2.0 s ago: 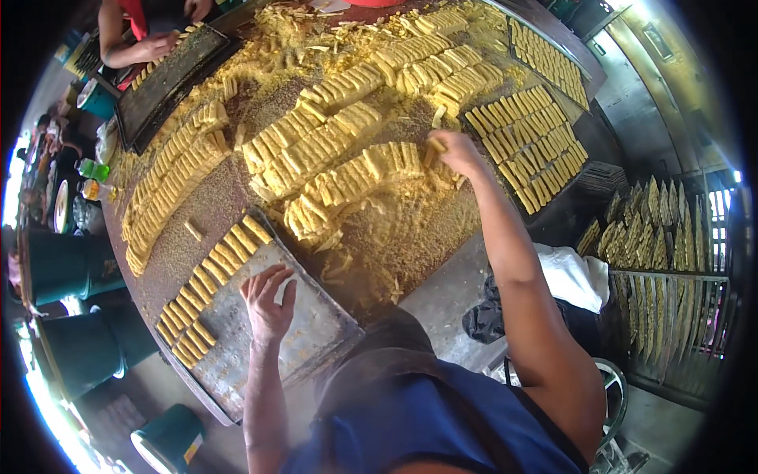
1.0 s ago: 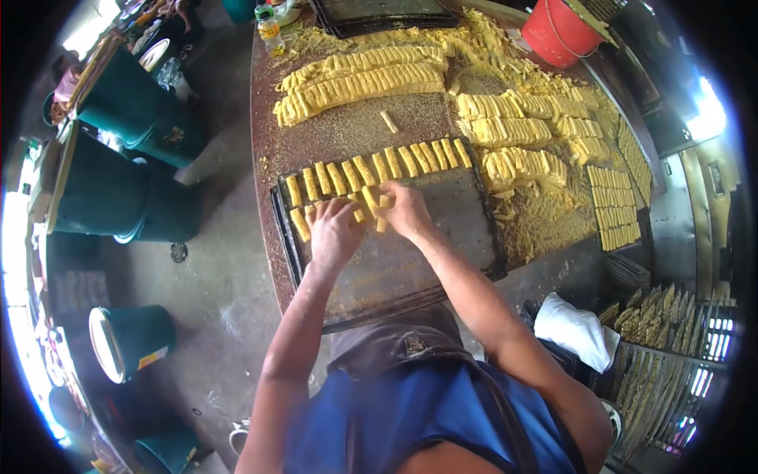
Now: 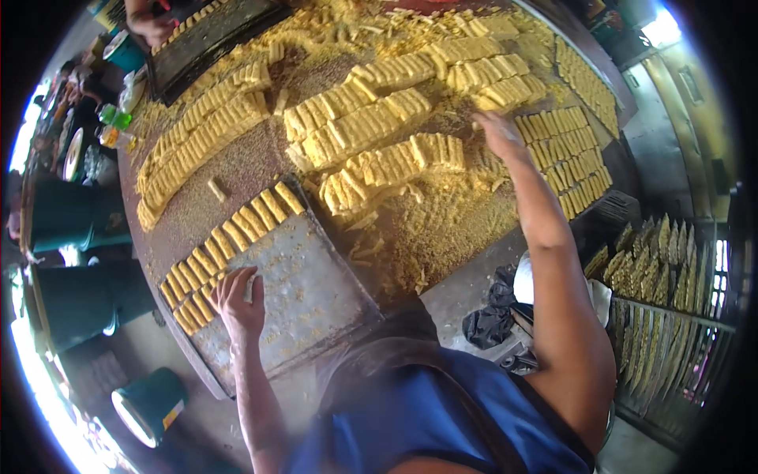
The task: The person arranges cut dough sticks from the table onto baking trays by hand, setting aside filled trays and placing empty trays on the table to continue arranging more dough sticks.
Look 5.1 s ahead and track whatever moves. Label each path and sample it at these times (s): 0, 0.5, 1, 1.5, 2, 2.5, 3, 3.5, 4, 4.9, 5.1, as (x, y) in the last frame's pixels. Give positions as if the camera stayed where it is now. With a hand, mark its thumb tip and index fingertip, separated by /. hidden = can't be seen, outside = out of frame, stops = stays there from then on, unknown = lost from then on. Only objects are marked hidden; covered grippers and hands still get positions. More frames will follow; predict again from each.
small bunch of yellow dough sticks: (480, 118) (298, 239) (246, 270) (242, 273) stops
large handful of yellow dough sticks: (450, 152) (450, 152) (450, 152) (450, 152) (445, 146) (419, 168) (261, 244) (249, 245) (273, 234) (297, 218) (298, 216)
left hand: (256, 279)/(251, 269) (249, 289)/(233, 273) (250, 289)/(234, 271) (271, 258)/(266, 245) (384, 196)/(376, 165) (263, 273)/(256, 260) (265, 282)/(251, 265) (265, 280)/(248, 262) (270, 277)/(254, 256) (302, 264)/(288, 243) (299, 258)/(285, 239)
right hand: (494, 132)/(476, 116) (306, 235)/(303, 226) (256, 254)/(259, 249) (465, 146)/(475, 148) (443, 138)/(452, 133) (408, 169)/(413, 148) (260, 253)/(262, 223) (254, 257)/(251, 228) (274, 241)/(279, 213) (297, 226)/(306, 197) (303, 224)/(307, 199)

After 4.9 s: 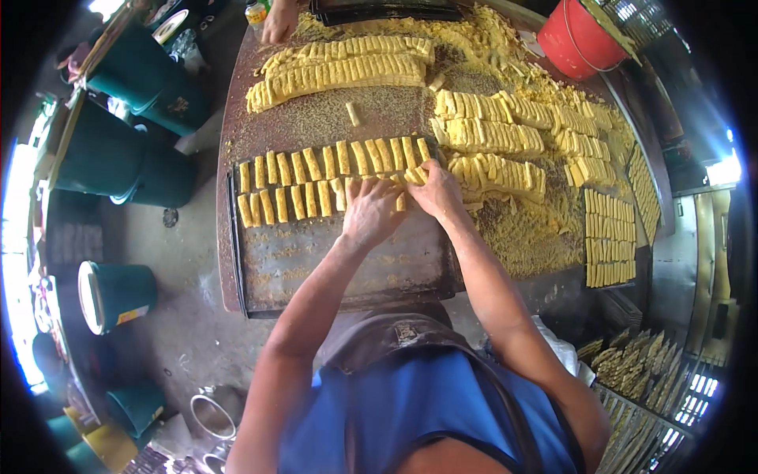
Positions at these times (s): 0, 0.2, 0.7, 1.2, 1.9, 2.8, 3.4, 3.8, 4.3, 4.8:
large handful of yellow dough sticks: (416, 177) (418, 176) (433, 172) (297, 224) (264, 239) stops
handful of yellow dough sticks: hidden hidden hidden (533, 182) (533, 182) (533, 182) (532, 184) (538, 197) (342, 236) (309, 220)
left hand: (401, 216)/(400, 192) (400, 210)/(398, 187) (415, 210)/(413, 187) (244, 221)/(241, 214) (268, 268)/(267, 242) (249, 234)/(243, 220) (337, 216)/(338, 207) (277, 225)/(277, 218) (250, 246)/(251, 233) (284, 256)/(283, 237)
right hand: (409, 184)/(424, 166) (413, 185)/(424, 168) (423, 180)/(434, 166) (292, 239)/(302, 222) (279, 238)/(292, 233) (478, 181)/(490, 175) (527, 169)/(540, 179) (537, 189)/(551, 191) (340, 214)/(348, 209) (303, 227)/(321, 211)

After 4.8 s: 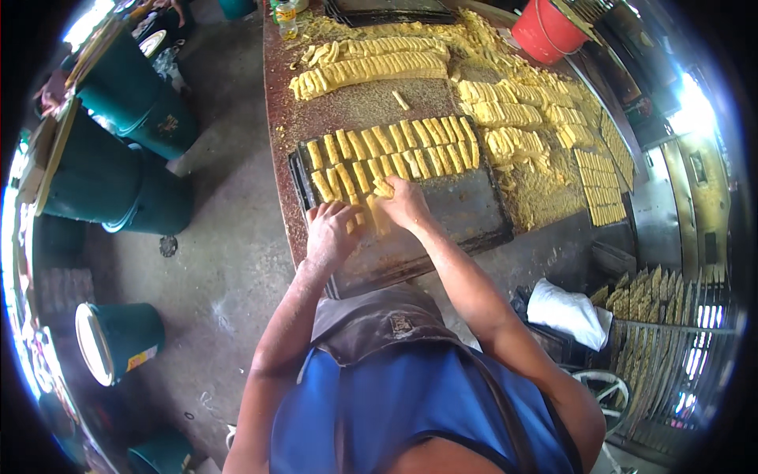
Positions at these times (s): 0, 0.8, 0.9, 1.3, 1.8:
handful of yellow dough sticks: (383, 190) (401, 188) (408, 190) (423, 191) (414, 200)
left hand: (362, 228)/(358, 210) (387, 230)/(380, 208) (390, 227)/(382, 205) (405, 214)/(401, 210) (405, 221)/(400, 202)
right hand: (374, 200)/(385, 185) (392, 197)/(402, 187) (399, 195)/(409, 187) (416, 198)/(426, 194) (421, 204)/(426, 192)

